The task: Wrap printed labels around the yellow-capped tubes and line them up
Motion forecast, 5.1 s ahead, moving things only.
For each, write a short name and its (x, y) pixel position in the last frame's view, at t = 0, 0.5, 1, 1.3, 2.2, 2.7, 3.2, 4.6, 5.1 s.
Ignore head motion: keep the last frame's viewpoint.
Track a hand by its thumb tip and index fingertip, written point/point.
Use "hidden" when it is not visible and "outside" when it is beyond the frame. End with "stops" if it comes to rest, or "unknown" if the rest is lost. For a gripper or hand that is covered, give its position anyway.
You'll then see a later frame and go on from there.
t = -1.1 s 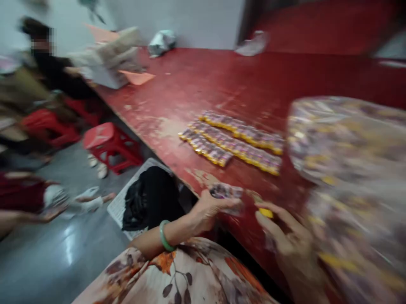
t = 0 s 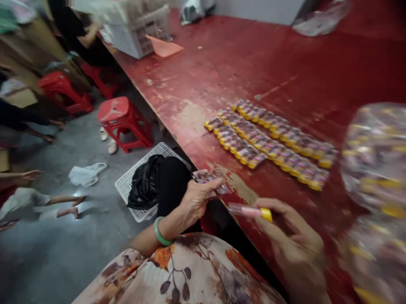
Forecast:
stack of printed label sleeves: (209, 182) (207, 186) (189, 187) (197, 188) (211, 191) (234, 195) (237, 196) (249, 182) (255, 189)
yellow-capped pink tube: (251, 212) (244, 209) (237, 206) (236, 204) (228, 197) (248, 202) (250, 201) (269, 163) (269, 163)
left hand: (227, 181)/(221, 177) (217, 185)/(214, 179) (199, 179)/(195, 177) (207, 180)/(203, 180) (233, 202)/(225, 190) (258, 214)/(249, 202) (262, 213)/(250, 202) (260, 177)/(257, 176) (276, 194)/(263, 188)

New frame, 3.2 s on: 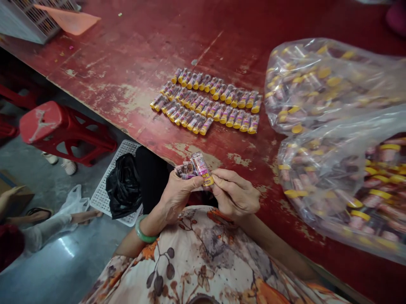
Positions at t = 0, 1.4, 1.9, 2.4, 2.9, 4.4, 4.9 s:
stack of printed label sleeves: (187, 171) (199, 152) (203, 157) (188, 163) (185, 167) (179, 168) (181, 169)
yellow-capped pink tube: (203, 170) (213, 128) stops
yellow-capped pink tube: hidden hidden (295, 167) (215, 157) (209, 160) (203, 185) (204, 184)
left hand: (206, 178)/(201, 171) (205, 145)/(204, 144) (217, 155)/(210, 153) (199, 156)/(197, 156) (197, 159)/(197, 158) (191, 159)/(190, 158) (192, 158)/(189, 158)
right hand: (215, 185)/(209, 181) (361, 157)/(356, 158) (276, 163)/(282, 157) (210, 160)/(212, 152) (199, 162)/(204, 156) (209, 189)/(205, 183) (207, 188)/(204, 180)

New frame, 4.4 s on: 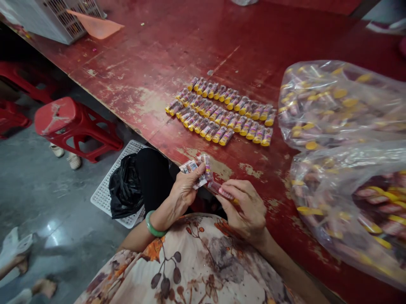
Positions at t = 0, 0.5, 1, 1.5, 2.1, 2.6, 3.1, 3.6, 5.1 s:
stack of printed label sleeves: (193, 172) (194, 173) (197, 172) (198, 173) (208, 179) (206, 175) (209, 171) (227, 170) hidden
yellow-capped pink tube: (221, 192) (222, 190) (221, 189) (215, 178) (225, 179) (221, 174) (242, 144) (241, 138) (241, 138)
left hand: (207, 164)/(203, 163) (207, 163)/(203, 164) (210, 169)/(207, 168) (212, 171)/(209, 169) (226, 182)/(221, 177) (223, 176)/(220, 174) (217, 160)/(216, 164) (242, 172)/(237, 168) unknown
right hand: (223, 196)/(221, 189) (220, 195)/(221, 187) (219, 195)/(219, 188) (218, 197)/(222, 178) (235, 193)/(232, 189) (231, 189)/(231, 178) (242, 143)/(245, 146) (376, 194)/(362, 192) (299, 210)/(309, 203)

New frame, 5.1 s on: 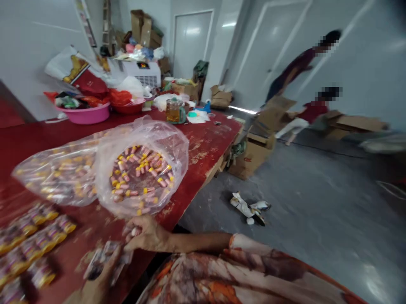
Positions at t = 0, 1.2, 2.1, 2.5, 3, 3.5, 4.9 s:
yellow-capped pink tube: (132, 234) (124, 288) (100, 301) (101, 298) (101, 295) (99, 294) (53, 273)
right hand: (120, 259)/(126, 235) outside outside outside (115, 295)/outside (113, 299)/outside (150, 180)/(149, 177)

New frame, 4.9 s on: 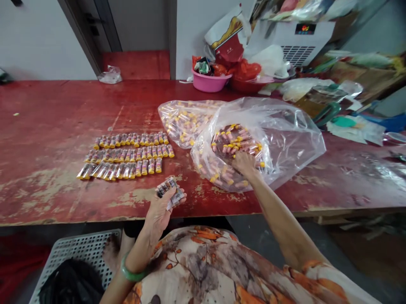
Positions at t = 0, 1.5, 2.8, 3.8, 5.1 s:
stack of printed label sleeves: (170, 192) (164, 196) (153, 211) (168, 205) (157, 205)
yellow-capped pink tube: hidden (196, 199) (178, 206) (180, 197) (178, 184)
left hand: (179, 187)/(176, 186) (176, 190)/(173, 190) (167, 208)/(168, 204) (188, 208)/(184, 201) (169, 198)/(169, 196)
right hand: (238, 157)/(237, 154) (201, 205)/(200, 198) (185, 215)/(177, 205) (192, 208)/(185, 205) (175, 184)/(176, 178)

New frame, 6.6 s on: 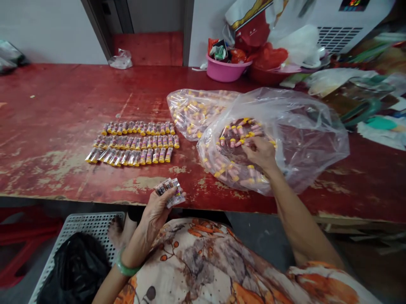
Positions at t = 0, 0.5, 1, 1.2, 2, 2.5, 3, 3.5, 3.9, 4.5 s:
yellow-capped pink tube: (249, 145) (194, 201) (197, 233) (204, 240) (192, 203) (183, 200) (180, 193) (179, 191) stops
left hand: (179, 187)/(175, 185) (186, 188)/(182, 185) (174, 184)/(174, 184) (174, 184)/(174, 185) (171, 184)/(172, 186) (175, 191)/(173, 189) (182, 198)/(179, 191) (181, 196)/(178, 191) (181, 195)/(177, 191) (179, 192)/(177, 190)
right hand: (244, 146)/(243, 144) (187, 195)/(186, 191) (197, 229)/(199, 223) (205, 243)/(199, 240) (190, 209)/(194, 205) (187, 211)/(181, 196) (181, 202)/(183, 188) (190, 201)/(182, 199) (191, 201)/(185, 198) (189, 198)/(183, 194)

